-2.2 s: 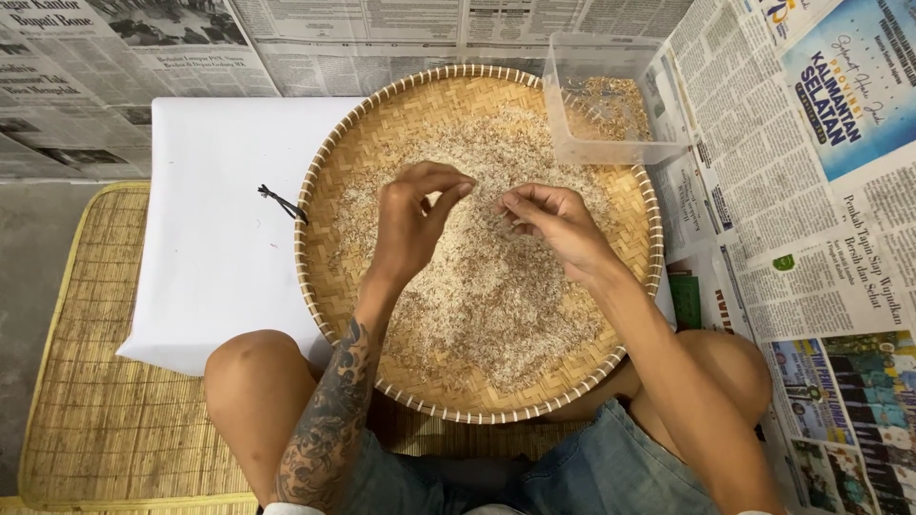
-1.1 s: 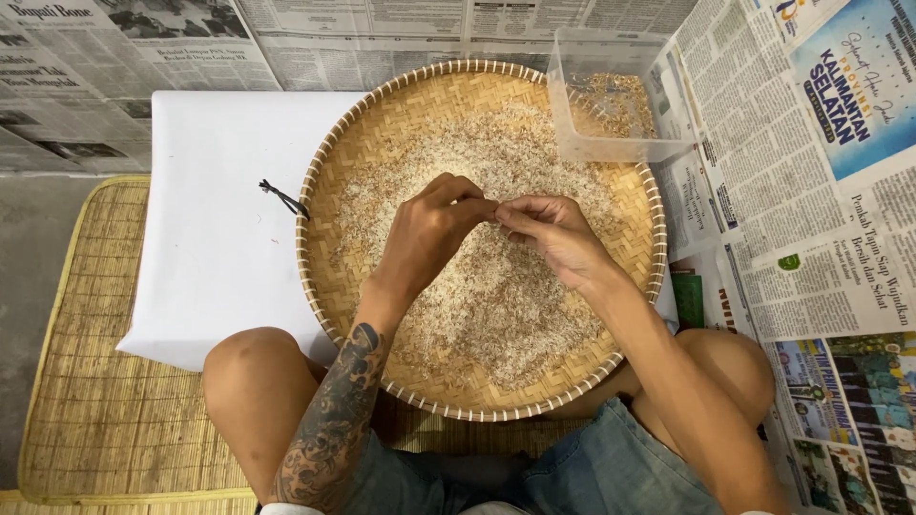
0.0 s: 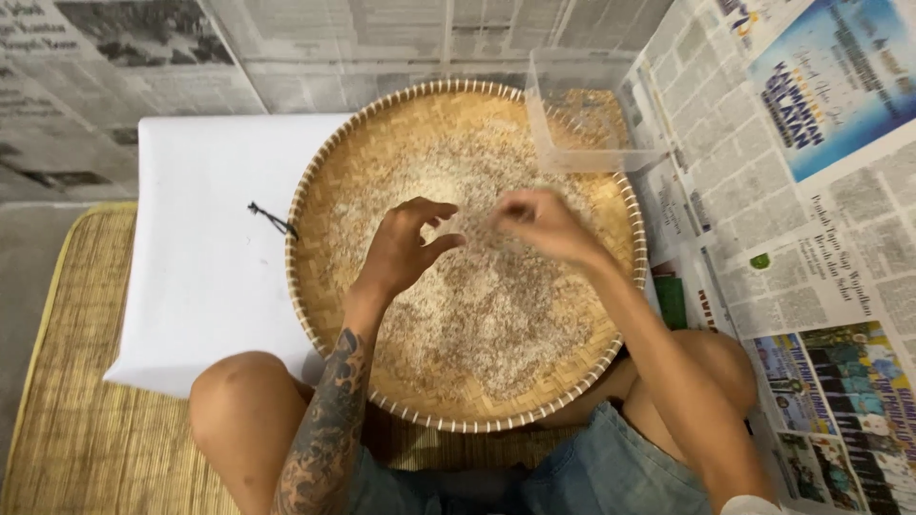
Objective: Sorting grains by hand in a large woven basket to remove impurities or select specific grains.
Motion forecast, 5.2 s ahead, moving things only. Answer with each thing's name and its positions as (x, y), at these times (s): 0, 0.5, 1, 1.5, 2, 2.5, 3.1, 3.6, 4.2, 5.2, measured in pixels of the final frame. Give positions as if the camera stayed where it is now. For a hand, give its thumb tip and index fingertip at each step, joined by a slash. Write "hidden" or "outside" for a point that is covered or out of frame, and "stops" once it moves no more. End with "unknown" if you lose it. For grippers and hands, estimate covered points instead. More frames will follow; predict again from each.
left hand: (457, 241)/(456, 210) (523, 266)/(499, 210) (492, 240)/(481, 216) (438, 227)/(438, 221) (432, 224)/(436, 223) (475, 246)/(473, 239) (456, 229)/(457, 227) (487, 227)/(488, 219) (482, 224)/(482, 225) (491, 232)/(493, 229)
right hand: (495, 219)/(491, 216) (579, 135)/(593, 168) (542, 213)/(546, 199) (512, 217)/(502, 211) (498, 255)/(491, 249) (494, 243)/(488, 233) (493, 233)/(490, 231) (508, 223)/(500, 225) (505, 224)/(498, 225) (515, 213)/(495, 227)

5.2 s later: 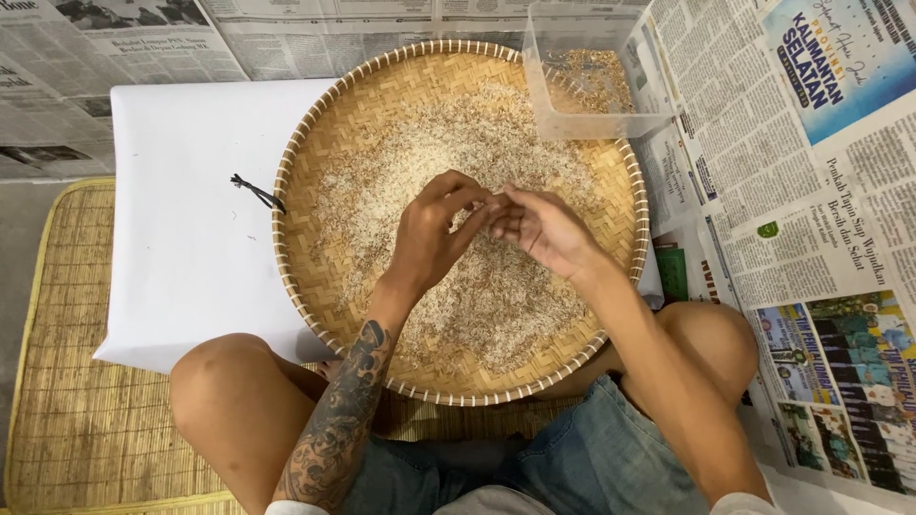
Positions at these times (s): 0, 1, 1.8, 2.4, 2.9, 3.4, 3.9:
left hand: (489, 205)/(491, 202) (474, 205)/(466, 176) (473, 210)/(471, 183) (484, 213)/(486, 189) (476, 203)/(472, 179) (480, 308)/(489, 198) (452, 259)/(479, 173)
right hand: (515, 185)/(493, 200) (607, 33)/(602, 21) (565, 240)/(559, 238) (556, 204)/(549, 195) (527, 208)/(531, 192) (494, 316)/(501, 205) (491, 256)/(487, 178)

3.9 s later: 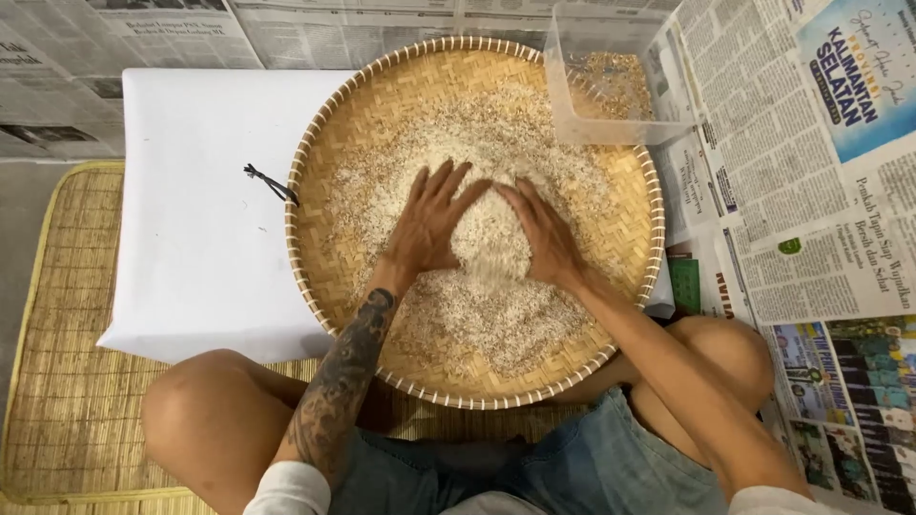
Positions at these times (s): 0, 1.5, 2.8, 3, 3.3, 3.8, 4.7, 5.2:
left hand: (460, 263)/(492, 178) (464, 263)/(479, 173) (401, 190)/(380, 107) (401, 192)/(380, 112) (394, 195)/(375, 115) (398, 191)/(378, 114) (434, 198)/(441, 191) (443, 183)/(445, 186)
right hand: (499, 263)/(499, 184) (476, 260)/(483, 179) (399, 329)/(387, 274) (411, 268)/(406, 217) (356, 286)/(347, 235) (394, 283)/(381, 218) (506, 203)/(508, 200) (499, 187)/(498, 185)

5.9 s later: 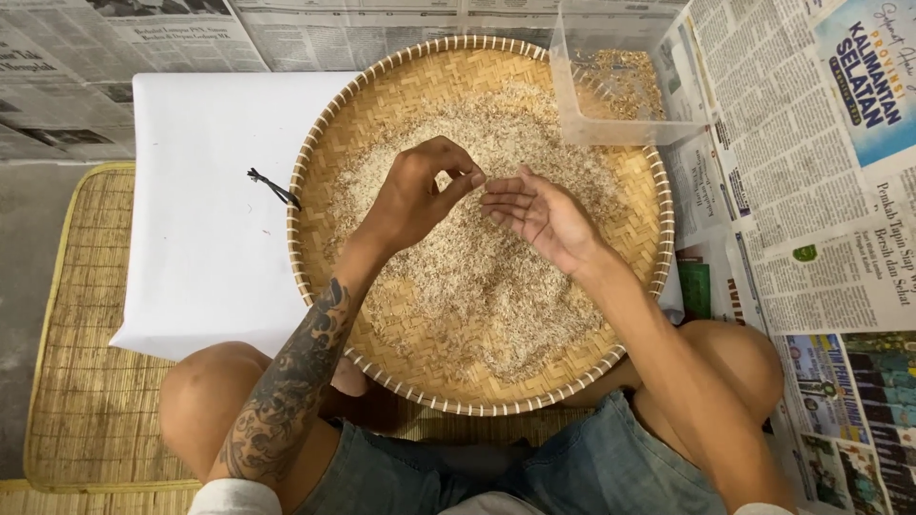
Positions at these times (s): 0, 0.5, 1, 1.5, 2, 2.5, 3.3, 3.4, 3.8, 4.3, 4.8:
left hand: (475, 181)/(479, 178) (479, 197)/(480, 196) (504, 201)/(505, 195) (503, 192)/(505, 190) (508, 213)/(507, 209) (501, 226)/(498, 224) (511, 185)/(510, 163) (500, 170)/(500, 167) (489, 189)/(494, 150) (513, 196)/(505, 140) (594, 257)/(610, 191)
right hand: (524, 172)/(494, 184) (518, 179)/(490, 194) (529, 178)/(497, 191) (533, 175)/(497, 191) (558, 167)/(499, 182) (565, 163)/(498, 179) (560, 161)/(500, 172) (547, 163)/(496, 173) (536, 133)/(553, 174) outside/(628, 7) (670, 106)/(576, 88)

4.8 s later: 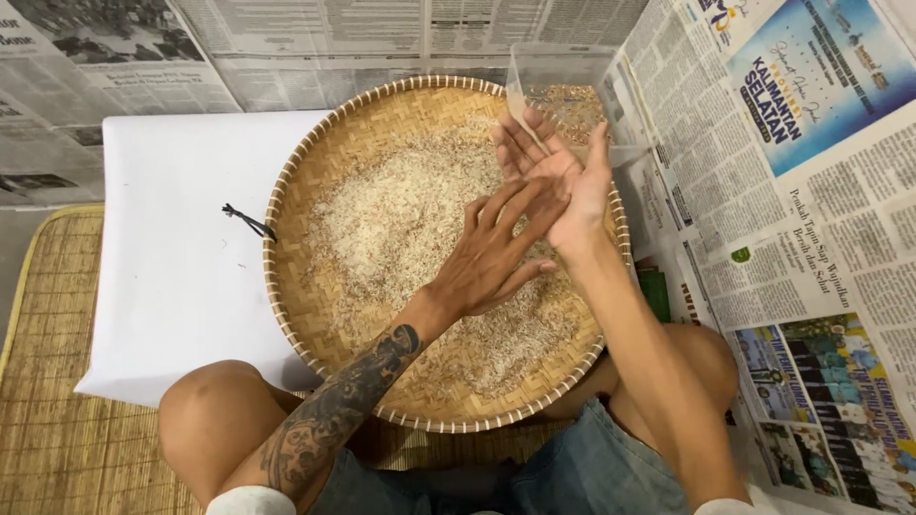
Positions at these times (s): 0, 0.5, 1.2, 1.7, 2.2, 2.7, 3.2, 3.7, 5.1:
left hand: (554, 262)/(564, 203) (532, 234)/(526, 230) (498, 222)/(514, 201) (456, 164)/(457, 135) (423, 204)/(425, 200) (434, 249)/(433, 245) (426, 230)/(421, 234) (436, 221)/(435, 223) (456, 207)/(459, 203)
right hand: (608, 126)/(527, 114) (584, 172)/(510, 166) (516, 196)/(497, 204) (589, 77)/(546, 90) (491, 226)/(488, 218) (464, 234)/(461, 227) (467, 302)/(467, 292) (479, 227)/(471, 229) (501, 202)/(490, 200)

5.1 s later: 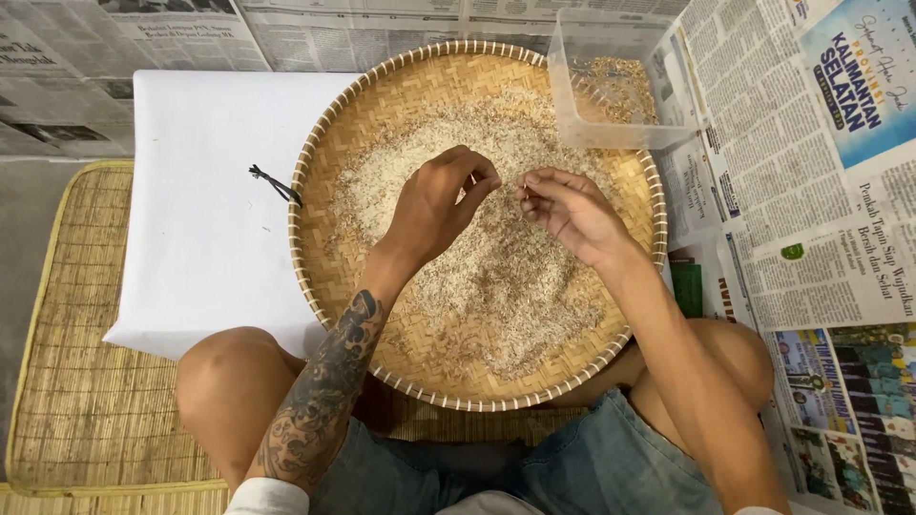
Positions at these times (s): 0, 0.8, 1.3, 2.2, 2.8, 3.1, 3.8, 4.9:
left hand: (490, 183)/(493, 180) (504, 189)/(502, 185) (496, 204)/(497, 201) (421, 146)/(413, 121) (403, 178)/(396, 155) (396, 204)/(394, 190) (363, 218)/(355, 205) (420, 220)/(420, 221)
right hand: (536, 181)/(524, 178) (525, 191)/(516, 191) (523, 187)/(501, 198) (455, 206)/(457, 171) (435, 186)/(448, 191) (434, 218)/(444, 211) (446, 203)/(447, 199) unknown

